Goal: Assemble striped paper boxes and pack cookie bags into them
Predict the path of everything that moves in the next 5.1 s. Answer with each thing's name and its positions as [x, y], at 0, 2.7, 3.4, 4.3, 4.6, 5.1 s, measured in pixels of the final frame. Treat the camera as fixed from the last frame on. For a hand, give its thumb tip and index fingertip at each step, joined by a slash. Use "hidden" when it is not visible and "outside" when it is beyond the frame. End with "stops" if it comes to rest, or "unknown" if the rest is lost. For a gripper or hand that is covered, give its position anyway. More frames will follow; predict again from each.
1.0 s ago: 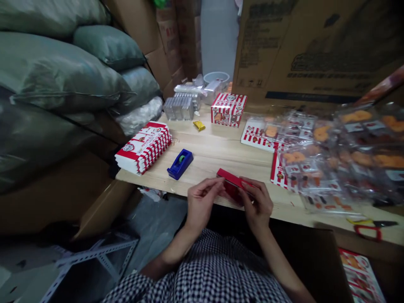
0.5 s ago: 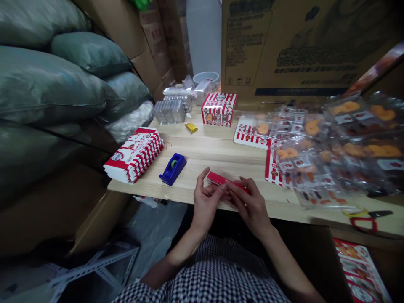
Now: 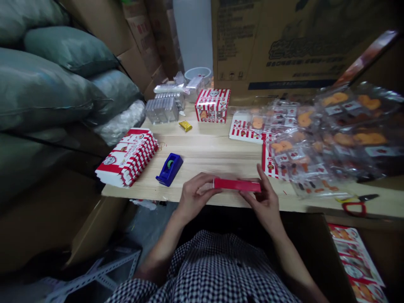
red and white striped paper box: [126, 151] [116, 151] [232, 179] [235, 186] [223, 182] [223, 183]
blue tape dispenser: [170, 168] [170, 168] [170, 161] [162, 162] stops
left hand: [217, 189]/[220, 180] [121, 159]/[123, 156] [172, 167]/[165, 152] [245, 215]/[222, 173] [229, 191]/[221, 174] [223, 186]/[214, 171]

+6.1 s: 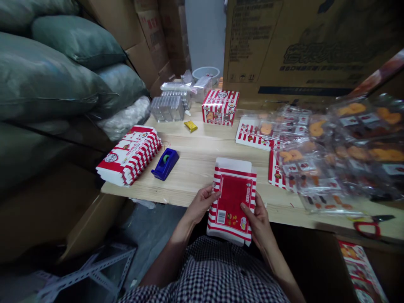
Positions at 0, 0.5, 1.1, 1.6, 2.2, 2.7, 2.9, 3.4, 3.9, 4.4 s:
red and white striped paper box: [232, 201] [232, 205] [227, 197] [230, 199] [225, 220] [223, 215] [220, 220] [222, 222] [221, 222] [222, 226]
left hand: [222, 193]/[227, 185] [220, 190]/[224, 182] [213, 186]/[212, 175] [216, 195]/[213, 176] [216, 186]/[213, 173] [208, 189]/[208, 178] [210, 190]/[212, 185] [209, 190]/[211, 189] [211, 189]/[210, 187] [211, 193]/[215, 189]
right hand: [244, 202]/[249, 186] [245, 196]/[251, 180] [241, 206]/[244, 187] [242, 208]/[247, 192] [236, 196]/[244, 178] [243, 196]/[240, 185] [238, 199]/[234, 190] [237, 196]/[237, 188] [234, 192]/[235, 193] [235, 195]/[232, 191]

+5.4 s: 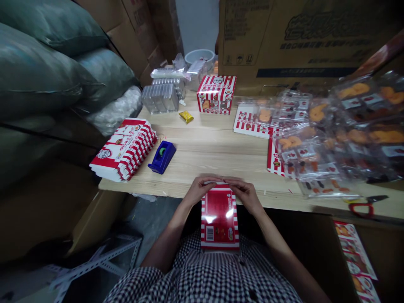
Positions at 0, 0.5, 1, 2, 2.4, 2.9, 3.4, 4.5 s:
left hand: [217, 184]/[221, 180] [211, 183]/[217, 184] [216, 182]/[219, 181] [214, 188]/[216, 188] [210, 197]/[219, 187] [217, 195]/[224, 188] [218, 191]/[223, 190] [210, 198]/[219, 187]
right hand: [230, 185]/[226, 181] [232, 188]/[229, 188] [231, 184]/[229, 183] [233, 195]/[226, 184] [237, 196]/[230, 186] [231, 197]/[226, 185] [232, 197]/[225, 186] [236, 201]/[226, 191]

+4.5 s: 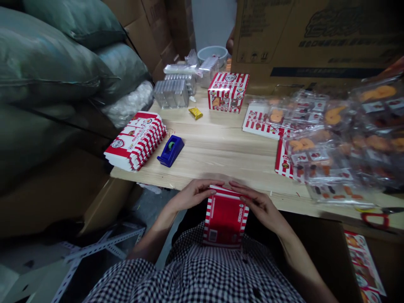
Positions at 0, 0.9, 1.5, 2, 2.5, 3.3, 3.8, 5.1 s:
red and white striped paper box: [225, 217] [229, 198] [225, 209] [225, 208] [226, 209] [221, 199] [220, 199] [227, 167]
left hand: [217, 192]/[226, 183] [218, 188]/[225, 182] [223, 204]/[229, 197] [223, 203]/[229, 198] [226, 205]/[234, 199] [214, 186]/[218, 180] [167, 155]/[163, 158] [226, 168]/[207, 147]
right hand: [242, 198]/[233, 187] [247, 196]/[241, 186] [238, 208]/[237, 201] [233, 204]/[233, 197] [235, 206]/[233, 200] [235, 191]/[228, 182] [239, 186]/[237, 179] [239, 185]/[233, 174]

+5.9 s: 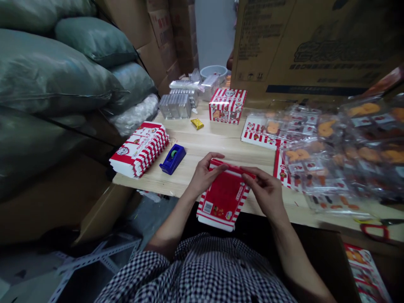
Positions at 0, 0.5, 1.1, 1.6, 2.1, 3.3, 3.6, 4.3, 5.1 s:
red and white striped paper box: [222, 195] [231, 193] [225, 174] [230, 170] [222, 175] [233, 198] [233, 198] [232, 198] [223, 195]
clear cookie bag: [304, 167] [304, 167] [307, 166] [309, 159] [178, 163] [189, 197] [191, 195] [193, 195] [199, 192]
left hand: [226, 168]/[224, 159] [225, 184]/[227, 179] [222, 162]/[221, 155] [244, 179]/[243, 155] [171, 174]/[167, 167] [179, 188]/[176, 181] [180, 190]/[175, 180] [184, 186]/[180, 179] [194, 188]/[197, 180]
right hand: [244, 176]/[241, 169] [253, 173]/[251, 171] [316, 167]/[340, 160] [308, 160]/[312, 163] [232, 185]/[225, 156] [228, 215]/[216, 189] [226, 215]/[217, 188] [222, 213]/[216, 187] [212, 211]/[209, 183]

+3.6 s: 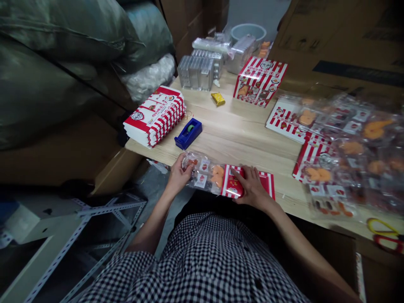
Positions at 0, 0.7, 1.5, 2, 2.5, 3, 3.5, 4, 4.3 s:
red and white striped paper box: [247, 183] [246, 183] [240, 180] [243, 171] [264, 168] [271, 170] [266, 165] stops
clear cookie bag: [204, 173] [205, 173] [214, 172] [233, 160] [280, 156] [299, 166] [288, 163] [284, 163] hidden
left hand: [195, 166]/[191, 155] [199, 163]/[194, 155] [212, 167]/[215, 160] [230, 160]/[237, 159] [262, 167]/[265, 153] [250, 158]/[255, 142] [255, 158]/[256, 141] [253, 149]/[254, 148] [255, 149]/[258, 148]
right hand: [236, 198]/[232, 171] [233, 196]/[231, 170] [224, 192]/[228, 165] [225, 180]/[246, 156] [246, 172]/[300, 163] [294, 170]/[287, 170] [283, 168]/[282, 166] [284, 162]/[281, 159] [310, 165]/[289, 159]

